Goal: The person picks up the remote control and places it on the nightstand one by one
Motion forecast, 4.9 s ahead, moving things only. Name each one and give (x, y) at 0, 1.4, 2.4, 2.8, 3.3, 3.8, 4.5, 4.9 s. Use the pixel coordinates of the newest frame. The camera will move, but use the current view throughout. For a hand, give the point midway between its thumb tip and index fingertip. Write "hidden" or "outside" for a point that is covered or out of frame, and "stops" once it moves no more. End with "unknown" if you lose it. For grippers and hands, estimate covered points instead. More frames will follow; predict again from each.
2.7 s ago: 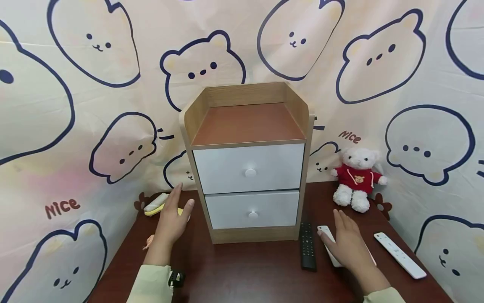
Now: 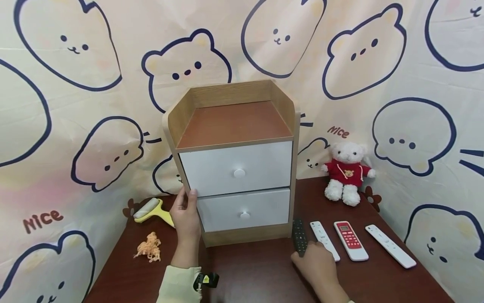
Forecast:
black remote control: (299, 237) (300, 191) (206, 124) (192, 123) (191, 123) (196, 130) stops
right hand: (297, 255) (302, 208) (207, 137) (194, 139) (187, 140) (192, 142) (276, 226) (321, 248)

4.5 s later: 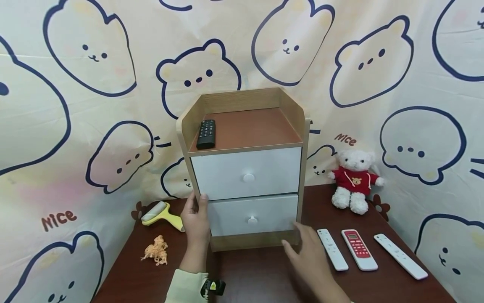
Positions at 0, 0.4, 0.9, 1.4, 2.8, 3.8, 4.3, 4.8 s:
slim white remote control: (332, 249) (332, 249) (332, 249) (333, 249) (273, 155) (230, 129) stops
right hand: (284, 231) (329, 254) (334, 264) (333, 263) (277, 174) (227, 135) (223, 140) (229, 145)

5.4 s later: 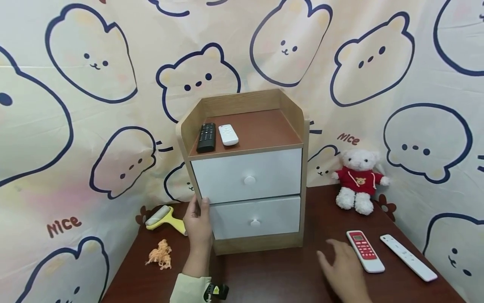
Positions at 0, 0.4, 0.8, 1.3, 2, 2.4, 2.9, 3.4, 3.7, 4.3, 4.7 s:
red and white remote control: (365, 251) (364, 250) (364, 250) (350, 245) (299, 195) (262, 140) (249, 123) (248, 126) (248, 127) (249, 132) (249, 132)
right hand: (317, 247) (365, 260) (366, 262) (350, 255) (303, 210) (265, 154) (247, 133) stops

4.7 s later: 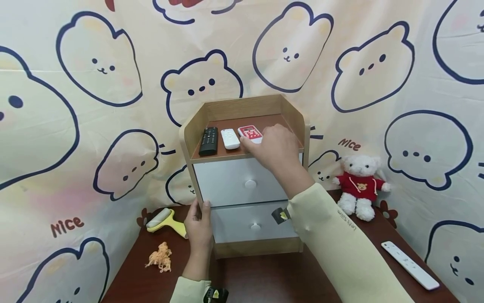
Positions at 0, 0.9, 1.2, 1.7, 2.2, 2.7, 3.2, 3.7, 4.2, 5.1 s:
long white remote control: (409, 265) (409, 265) (409, 265) (407, 261) (403, 261) (400, 261) (336, 224) (310, 166) (284, 124) (277, 130)
right hand: (249, 140) (295, 256) (352, 258) (410, 271) unknown

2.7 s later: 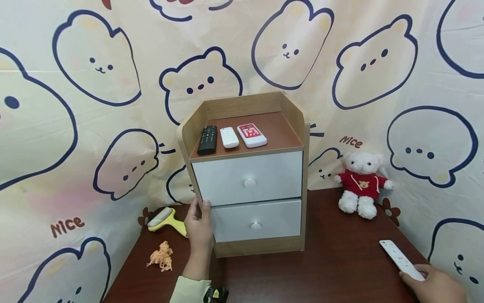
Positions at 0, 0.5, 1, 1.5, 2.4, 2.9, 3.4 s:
long white remote control: (402, 261) (336, 224) (307, 166) (281, 122) (274, 129) (273, 132) (273, 133)
right hand: (405, 278) (339, 235) (309, 179) (280, 133) (274, 140) stops

